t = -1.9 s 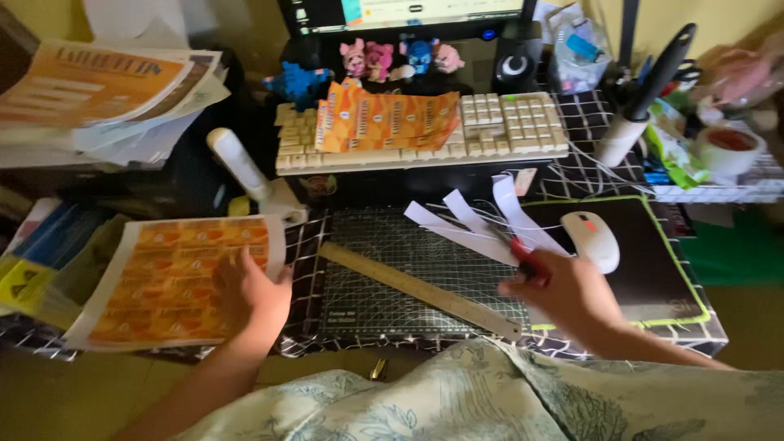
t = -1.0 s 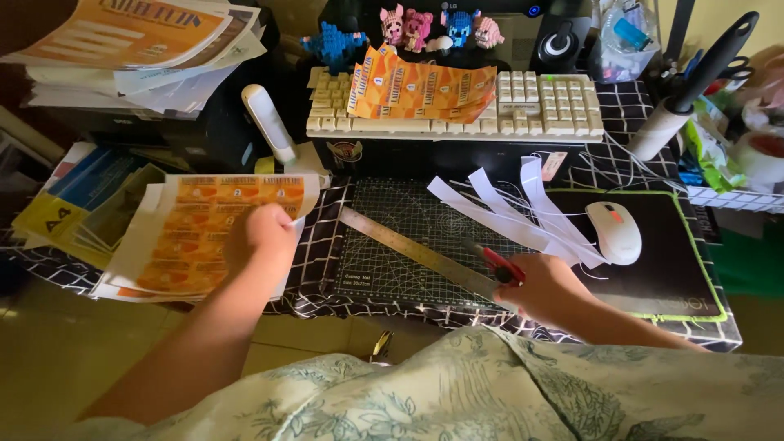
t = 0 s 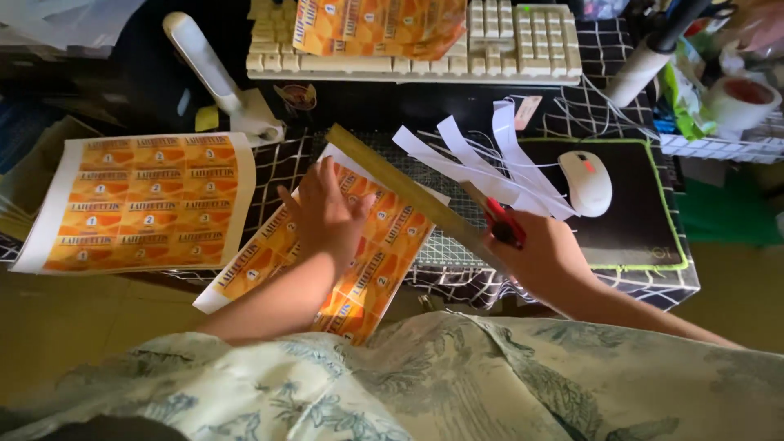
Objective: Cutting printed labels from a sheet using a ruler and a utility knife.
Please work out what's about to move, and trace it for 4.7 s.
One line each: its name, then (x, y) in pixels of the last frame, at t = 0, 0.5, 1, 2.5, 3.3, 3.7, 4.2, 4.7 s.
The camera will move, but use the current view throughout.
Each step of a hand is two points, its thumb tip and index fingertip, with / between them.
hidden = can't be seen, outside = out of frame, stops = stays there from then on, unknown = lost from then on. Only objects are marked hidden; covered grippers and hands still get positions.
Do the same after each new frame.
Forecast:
metal ruler: (423, 202) (405, 212) stops
red utility knife: (502, 222) (507, 235) (517, 241) (523, 238) (523, 234) (521, 237) (523, 233) (418, 171)
left hand: (377, 196)/(334, 156) (376, 196)/(336, 165) (380, 200)/(332, 165) (409, 203)/(332, 162) (417, 209)/(330, 159) (417, 206)/(327, 155) (418, 211)/(331, 160) (418, 215)/(330, 162)
right hand: (482, 248)/(494, 244) (476, 278)/(496, 242) (487, 279)/(502, 251) (494, 274)/(504, 249) (501, 265)/(511, 247) (497, 268)/(504, 253) (495, 269)/(503, 247) (403, 178)/(402, 162)

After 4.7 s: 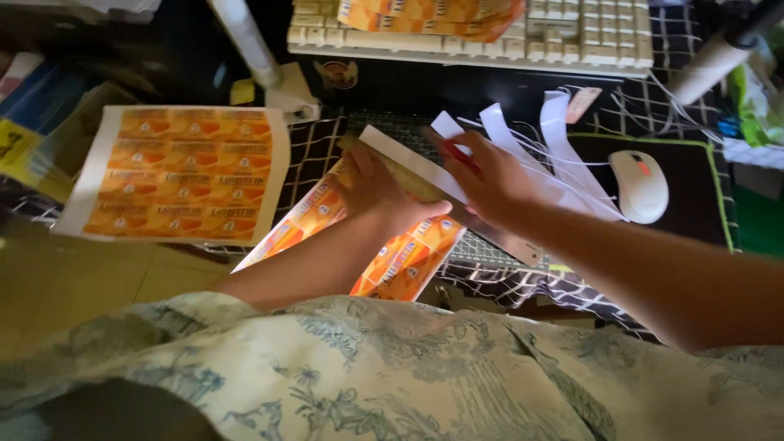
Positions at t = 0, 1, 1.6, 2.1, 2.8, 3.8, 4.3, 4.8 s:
orange printed label sheet: (361, 227) (361, 227) (361, 227) (361, 227) (361, 227) (361, 227) (359, 241) (311, 190)
metal ruler: (441, 201) (444, 203) (448, 198) (449, 196) (452, 195) (450, 191) (476, 205) (597, 215)
red utility knife: (462, 158) (428, 175) (529, 198) (513, 198) (471, 183) (561, 193) (573, 220) (692, 252)
white paper strip: hidden (430, 161) (430, 161) (430, 161) (427, 154) (540, 150) stops
left hand: (455, 205)/(366, 144) (456, 213)/(367, 143) (462, 206)/(373, 144) (472, 195)/(377, 141) (463, 200)/(380, 148) (371, 203)/(310, 163) (247, 263)/(234, 271) (341, 109)/(352, 98)
right hand: (446, 165)/(445, 148) (422, 175)/(419, 171) (520, 210)/(510, 190) (506, 201)/(496, 186) (465, 187)/(456, 171) (539, 207)/(557, 192) (547, 254)/(566, 250) (668, 274)/(673, 272)

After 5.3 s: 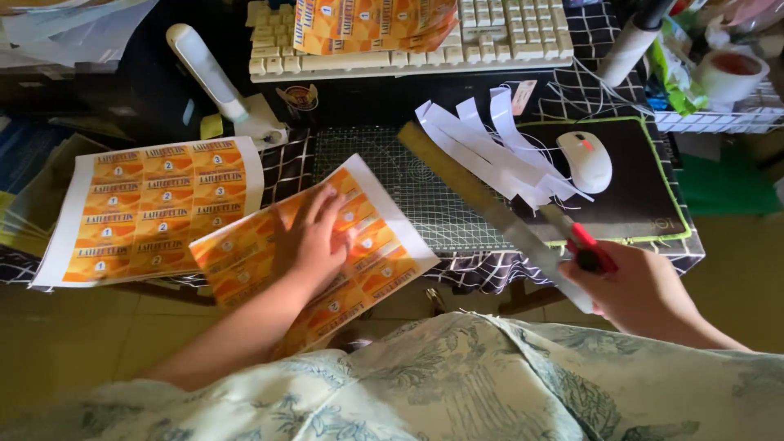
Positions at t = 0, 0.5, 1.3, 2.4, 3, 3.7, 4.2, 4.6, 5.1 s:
orange printed label sheet: (314, 255) (344, 246) (338, 237) stops
metal ruler: (495, 214) (419, 204) (420, 210) stops
red utility knife: (587, 247) (494, 220) (517, 242) (516, 248) (517, 250) (518, 249) (516, 249) (437, 173) (368, 157)
left hand: (347, 234)/(344, 192) (384, 213)/(357, 165) (394, 200)/(346, 162) (400, 202)/(346, 162) (421, 215)/(347, 161) (423, 213)/(345, 159) (422, 213)/(346, 159) (416, 216)/(384, 234) (419, 212)/(339, 150)
right hand: (564, 269)/(573, 285) (485, 242)/(497, 235) (492, 275)/(514, 255) (490, 285)/(509, 262) (492, 286)/(509, 265) (495, 287)/(509, 262) (491, 285)/(510, 262) (428, 179)/(430, 178) (366, 159)/(361, 150)

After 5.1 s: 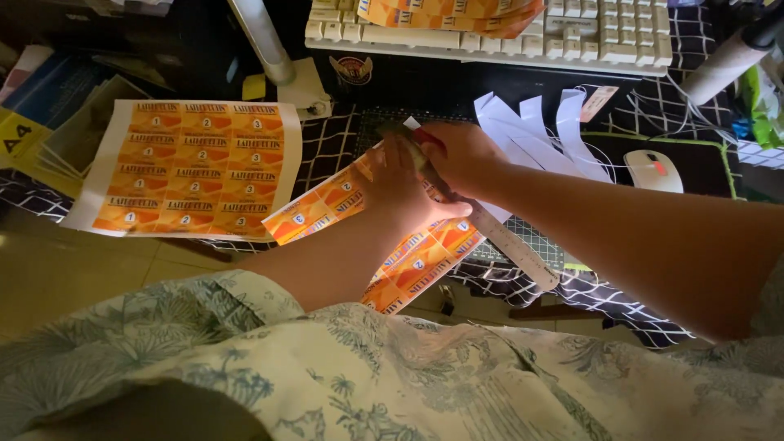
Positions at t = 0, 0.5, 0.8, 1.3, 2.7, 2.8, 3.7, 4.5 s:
orange printed label sheet: (382, 216) (382, 216) (382, 216) (382, 216) (370, 221) (352, 228) (393, 228) (401, 234)
metal ruler: (468, 206) (465, 206) (467, 204) (467, 214) (489, 225) (478, 223) (475, 158) (467, 205)
red utility knife: (428, 142) (419, 144) (425, 137) (450, 176) (593, 249) (586, 255) (591, 219) (577, 242)
left hand: (478, 206)/(399, 132) (474, 209)/(411, 133) (474, 204)/(413, 136) (469, 219)/(396, 139) (432, 281)/(445, 228) (415, 273)/(427, 229) (399, 198)/(396, 163) (433, 197)/(395, 153)
right hand: (425, 144)/(420, 134) (418, 148)/(414, 142) (425, 143)/(422, 133) (448, 181)/(439, 174) (557, 282)/(583, 253) (566, 287)/(576, 257) (558, 236)/(577, 251) (544, 277)/(560, 255)

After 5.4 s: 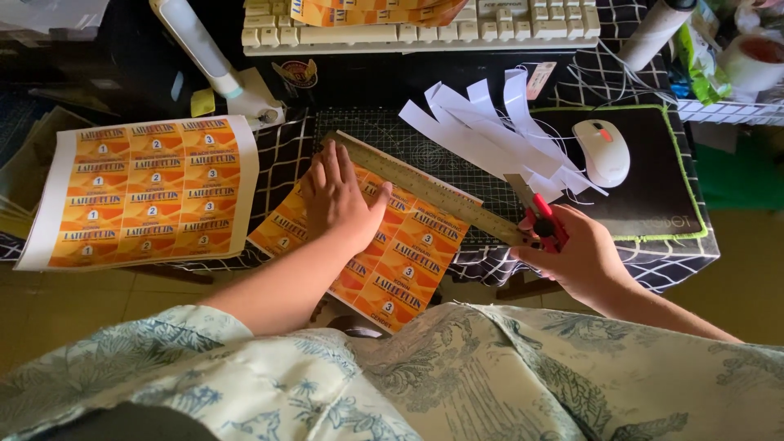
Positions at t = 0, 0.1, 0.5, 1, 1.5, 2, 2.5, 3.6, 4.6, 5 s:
metal ruler: (424, 191) (424, 191) (424, 192) (424, 193) (426, 190) (426, 190) (427, 189) (428, 192) (410, 183) (411, 182)
red utility knife: (544, 222) (544, 222) (543, 224) (544, 223) (546, 222) (546, 222) (546, 223) (546, 222) (358, 129) (360, 132)
left hand: (394, 187)/(343, 152) (393, 187)/(343, 151) (392, 188)/(342, 151) (420, 192)/(343, 148) (425, 192)/(343, 146) (423, 192)/(344, 147) (424, 191)/(344, 145) (427, 193)/(350, 143) (424, 178)/(326, 129) (423, 184)/(334, 131)
right hand: (515, 256)/(521, 231) (516, 256)/(522, 231) (514, 255)/(523, 234) (516, 254)/(523, 228) (513, 249)/(526, 229) (516, 250)/(524, 226) (518, 250)/(523, 227) (519, 248)/(527, 225) (355, 127)/(351, 119) (356, 135)/(352, 131)

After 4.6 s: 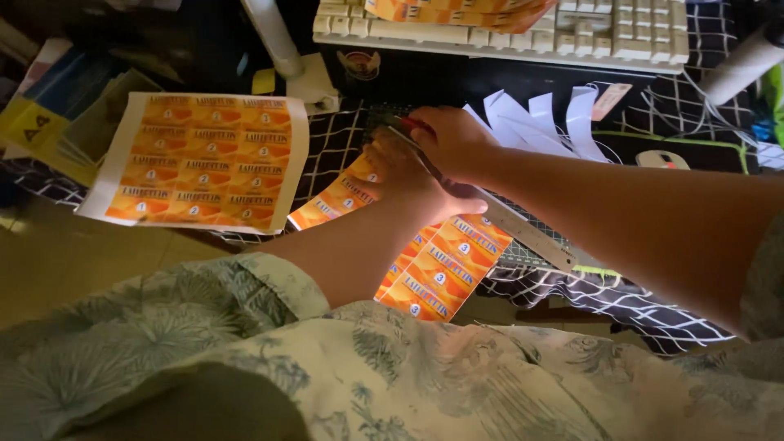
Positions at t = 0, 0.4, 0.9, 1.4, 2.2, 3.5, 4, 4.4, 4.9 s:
orange printed label sheet: (404, 225) (404, 225) (404, 225) (404, 225) (397, 233) (379, 237) (409, 235) (428, 238) (421, 229)
metal ruler: (469, 194) (469, 192) (472, 196) (476, 196) (473, 193) (573, 189) (569, 185) (540, 190) (480, 192)
red utility knife: (416, 129) (420, 132) (544, 213) (585, 197) (638, 152) (679, 246) (674, 244) (657, 242) (584, 216)
left hand: (485, 190)/(388, 127) (483, 196)/(394, 130) (489, 210)/(396, 139) (487, 208)/(430, 167) (448, 232)/(430, 173) (425, 213)/(405, 194) (443, 234)/(413, 193) (443, 221)/(410, 174) (439, 201)/(411, 150)
right hand: (415, 127)/(411, 118) (415, 136)/(411, 131) (536, 212)/(520, 199) (559, 216)/(572, 216) (623, 174)/(629, 160) (651, 271)/(648, 271) (645, 270)/(641, 264) (623, 266)/(625, 275) (564, 244)/(573, 246)

